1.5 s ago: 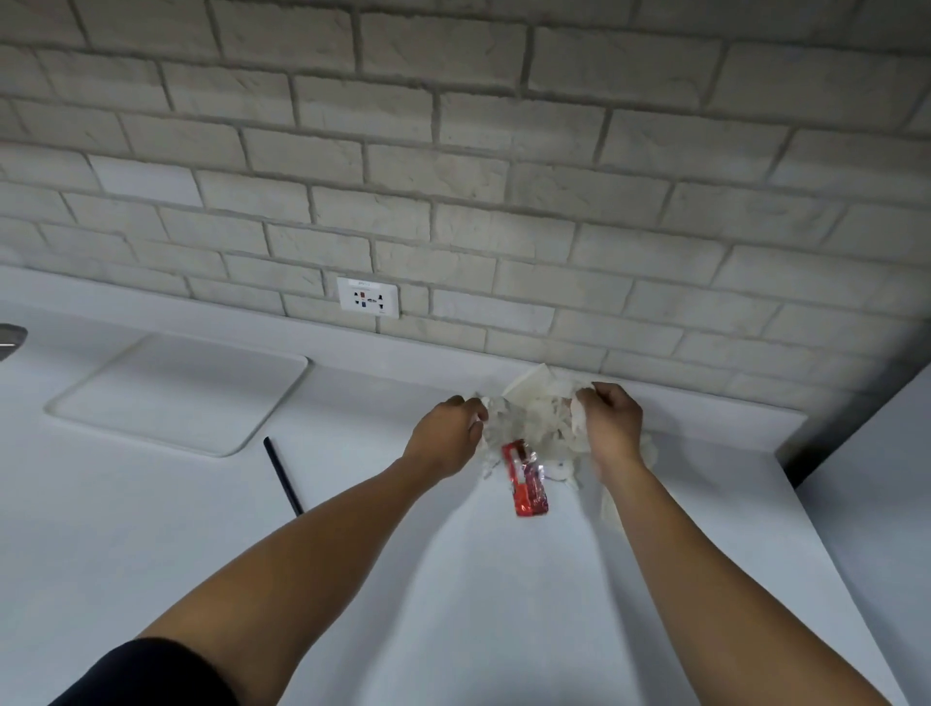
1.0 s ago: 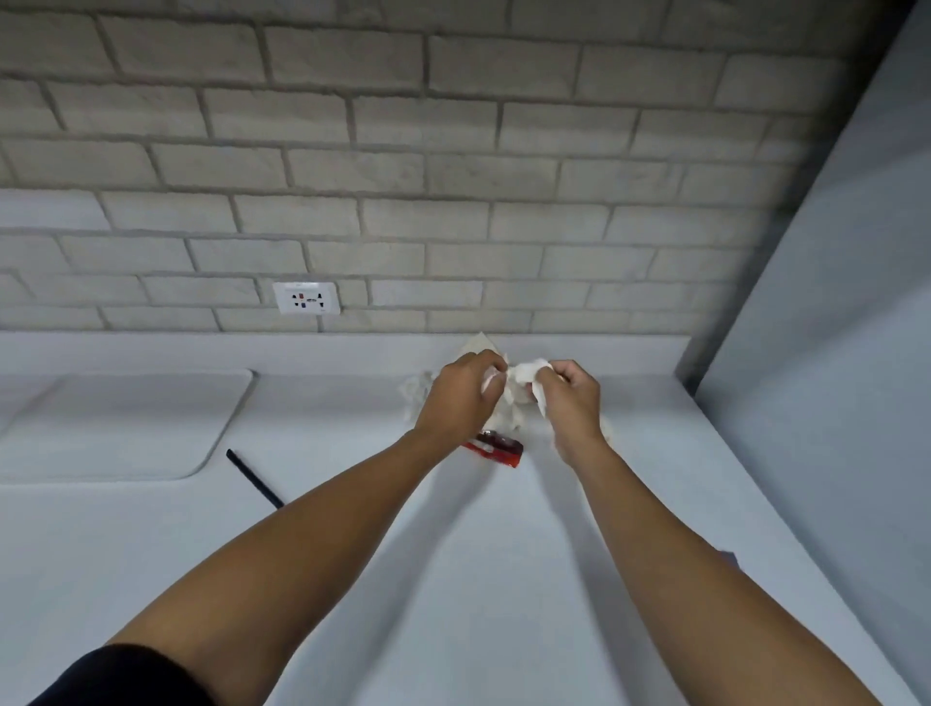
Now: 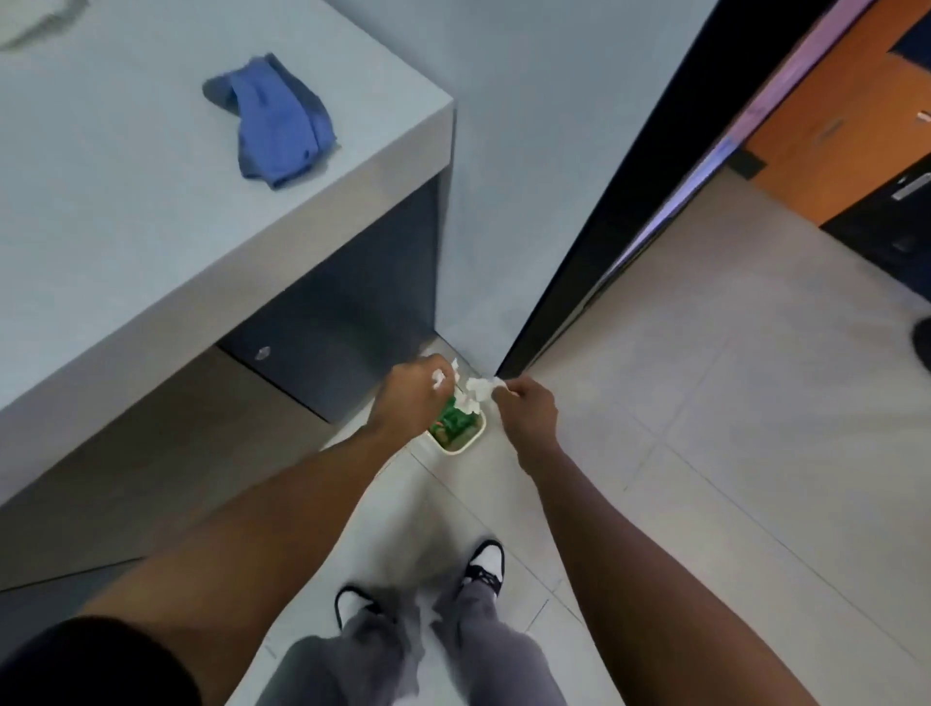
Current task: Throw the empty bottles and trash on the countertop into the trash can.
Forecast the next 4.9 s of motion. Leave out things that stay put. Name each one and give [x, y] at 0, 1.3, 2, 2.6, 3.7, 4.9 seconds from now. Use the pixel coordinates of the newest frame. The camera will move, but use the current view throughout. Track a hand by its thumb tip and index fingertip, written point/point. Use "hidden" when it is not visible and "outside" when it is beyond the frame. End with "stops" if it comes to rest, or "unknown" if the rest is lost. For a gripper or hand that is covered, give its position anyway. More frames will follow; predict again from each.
crumpled white tissue: [468, 389] [404, 417] stops
left hand: [445, 375]/[446, 376] [419, 305]/[420, 312] outside outside outside outside
right hand: [497, 391]/[490, 391] [427, 322]/[418, 319] outside outside outside outside

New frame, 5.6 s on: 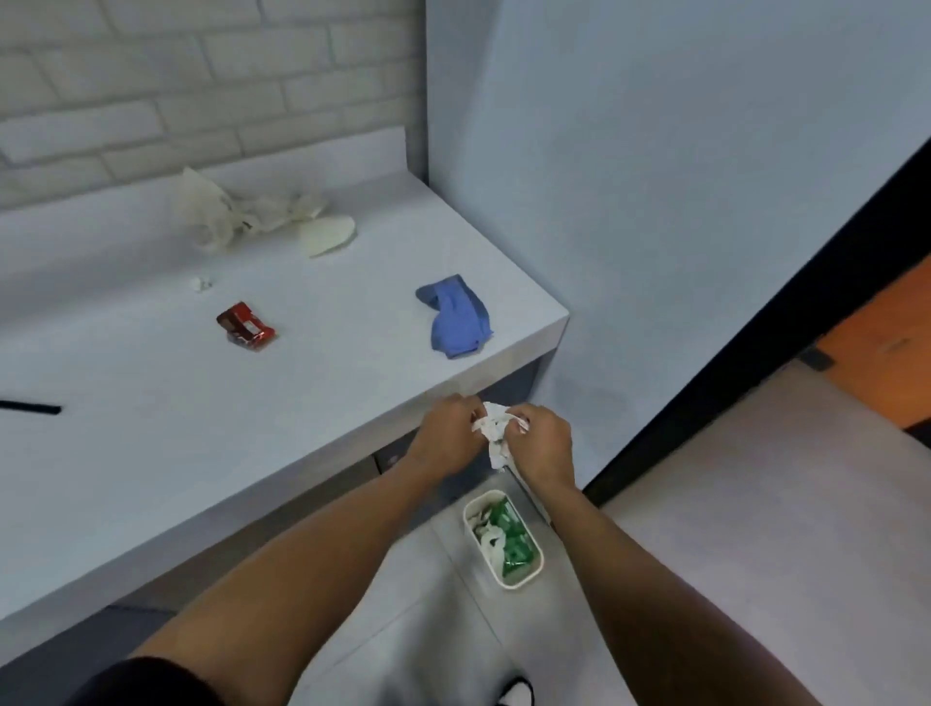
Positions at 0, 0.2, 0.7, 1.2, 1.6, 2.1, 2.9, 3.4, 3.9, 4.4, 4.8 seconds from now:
red snack wrapper: [246, 325] [246, 325] [246, 325] [246, 325] [246, 325] [246, 325] [246, 325] [235, 324] [195, 315] [178, 293] [171, 273]
shredded white tissue wad: [498, 431] [516, 479] [506, 534] [493, 542] stops
small white tissue scraps: [202, 282] [202, 282] [202, 282] [202, 282] [202, 282] [202, 282] [202, 282] [209, 278] [215, 274] [205, 234] [189, 234]
left hand: [487, 431]/[482, 426] [502, 481]/[502, 472] [495, 526]/[499, 517] [500, 522]/[503, 513] [506, 420]/[510, 422] [305, 269]/[322, 283] [175, 295]/[169, 289] [208, 310]/[218, 315] [167, 311]/[164, 313] [155, 292]/[161, 277] [150, 268]/[156, 260]
right hand: [518, 426]/[508, 415] [533, 475]/[526, 467] [520, 548]/[517, 542] [514, 535]/[506, 527] [519, 427]/[509, 423] [326, 276]/[329, 268] [207, 267]/[199, 257] [191, 270]/[172, 260] [223, 273]/[208, 280] [224, 253]/[211, 241] [204, 232]/[202, 233]

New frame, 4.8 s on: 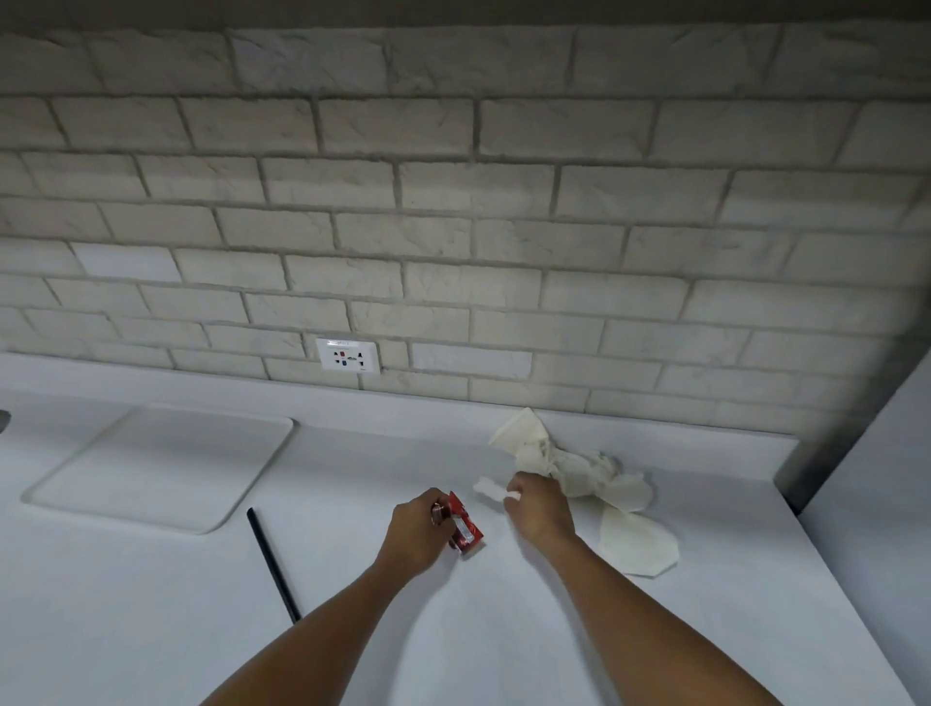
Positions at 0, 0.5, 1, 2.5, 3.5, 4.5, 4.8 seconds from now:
red snack wrapper: [460, 524] [496, 629] outside hidden hidden hidden hidden
small white tissue scraps: [496, 491] [549, 620] outside hidden hidden hidden hidden
left hand: [446, 521]/[455, 514] [481, 619]/[495, 601] outside outside [520, 659]/[521, 625] [564, 507]/[560, 492] [582, 512]/[578, 496]
right hand: [510, 497]/[508, 492] [533, 624]/[538, 620] outside outside outside [613, 532]/[608, 497] [620, 534]/[626, 502]

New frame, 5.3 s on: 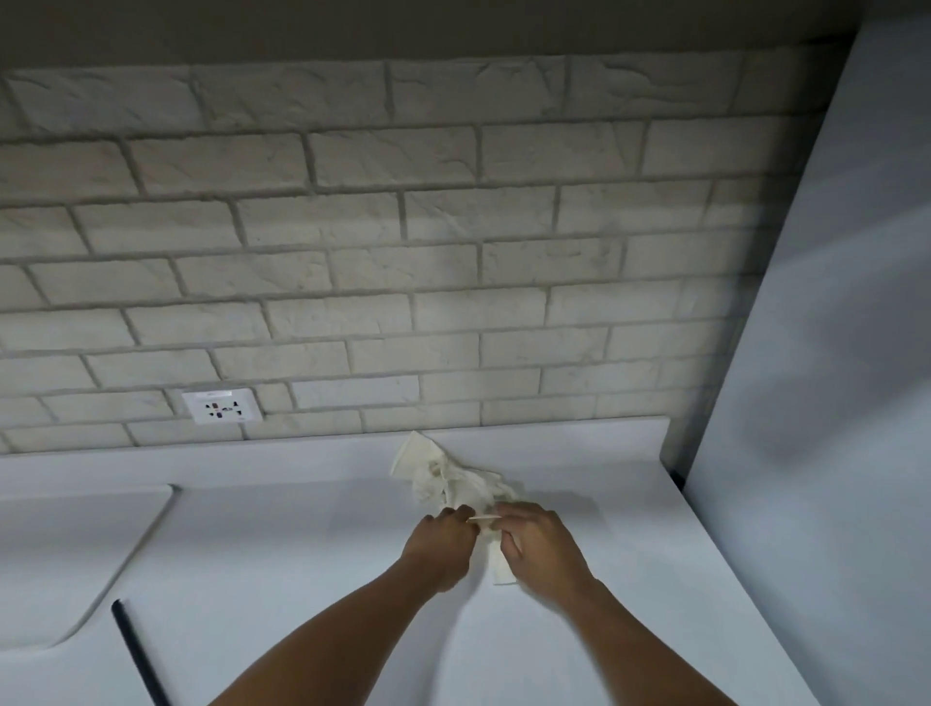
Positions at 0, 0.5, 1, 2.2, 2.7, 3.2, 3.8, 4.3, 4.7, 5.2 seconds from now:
flat cream paper piece: [503, 563] [491, 586] [511, 695] outside outside outside outside hidden hidden hidden
curved cream paper piece: [484, 520] [459, 539] [444, 643] outside outside outside outside hidden hidden hidden
left hand: [451, 542]/[469, 525] [428, 563]/[453, 557] [403, 681]/[419, 675] outside outside outside outside outside [273, 689]/[293, 655] [375, 537]/[372, 510]
right hand: [507, 537]/[490, 528] [532, 599]/[509, 574] outside outside outside outside outside outside [307, 688]/[326, 646] [434, 560]/[450, 517]

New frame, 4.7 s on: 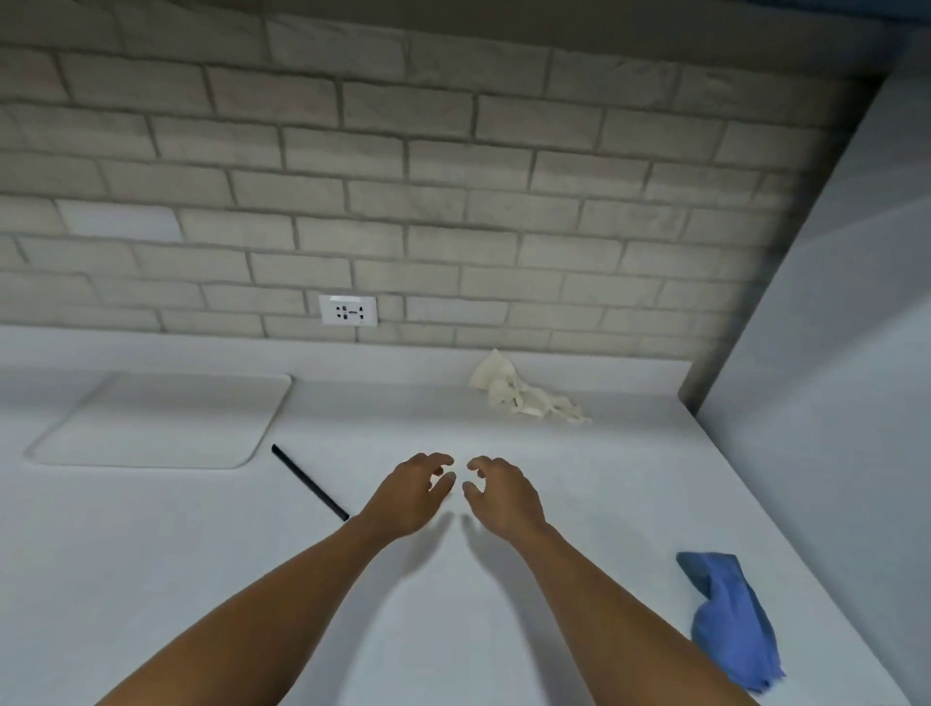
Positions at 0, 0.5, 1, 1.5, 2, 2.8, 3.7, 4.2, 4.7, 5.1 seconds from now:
folded cream paper pieces: [495, 373] [495, 373] [495, 373] [502, 371] [514, 381] [518, 407] [535, 372] [570, 410] [727, 646] outside
left hand: [452, 474]/[453, 463] [492, 406]/[482, 392] [497, 374]/[486, 362] [489, 373]/[493, 363] [496, 379]/[499, 366] [497, 414]/[498, 396] [511, 370]/[507, 378] [553, 428]/[542, 428] [710, 662]/[680, 655] outside
right hand: [467, 481]/[470, 464] [528, 430]/[534, 407] [529, 429]/[529, 406] [528, 427]/[528, 402] [546, 425]/[538, 402] [546, 449]/[555, 429] [573, 389]/[570, 381] [588, 422]/[586, 422] [729, 664]/[715, 651] outside

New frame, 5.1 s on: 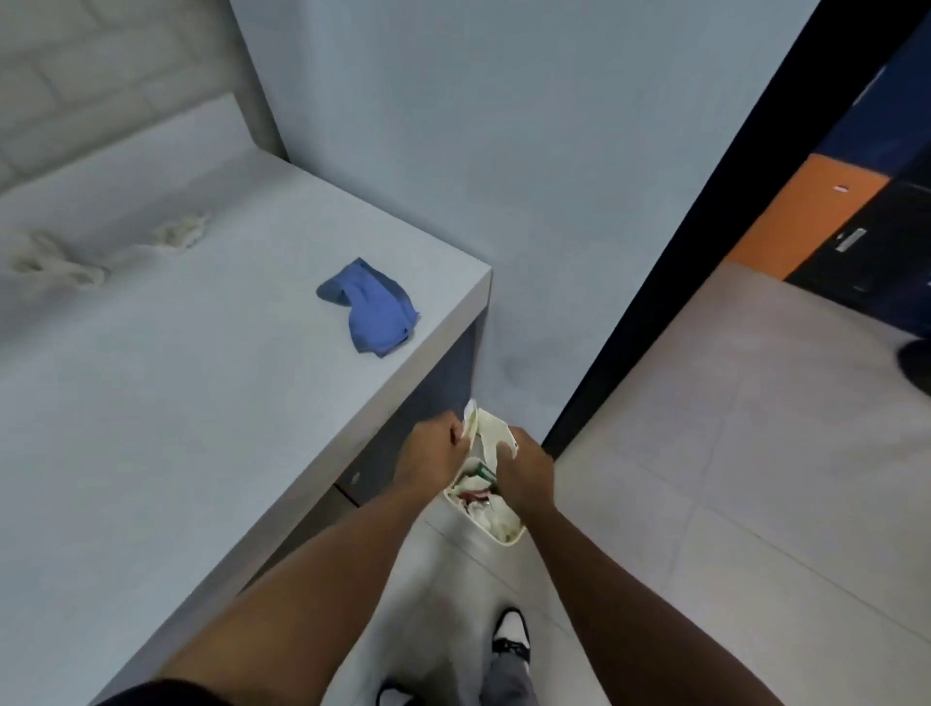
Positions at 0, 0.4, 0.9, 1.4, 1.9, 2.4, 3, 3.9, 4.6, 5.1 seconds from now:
folded cream paper pieces: [487, 434] [489, 493] [489, 500] [470, 500] stops
twisted white tissue strip: [177, 233] [177, 233] [177, 233] [177, 233] [177, 233] [177, 233] [174, 225] [123, 311] [135, 391] [424, 402]
left hand: [462, 435]/[455, 444] [467, 491]/[468, 491] [472, 501]/[476, 500] [499, 353]/[510, 364] [171, 304]/[187, 305] [48, 321]/[60, 317] [91, 288]/[69, 254] [34, 295]/[36, 293] [121, 409]/[120, 400] [419, 423]/[418, 412]
right hand: [508, 443]/[500, 439] [517, 497]/[515, 494] [500, 507]/[511, 496] [503, 363]/[498, 357] [214, 306]/[217, 289] [154, 260]/[149, 224] [156, 246]/[137, 240] [127, 265]/[103, 280] [136, 392]/[113, 399] [428, 407]/[423, 399]

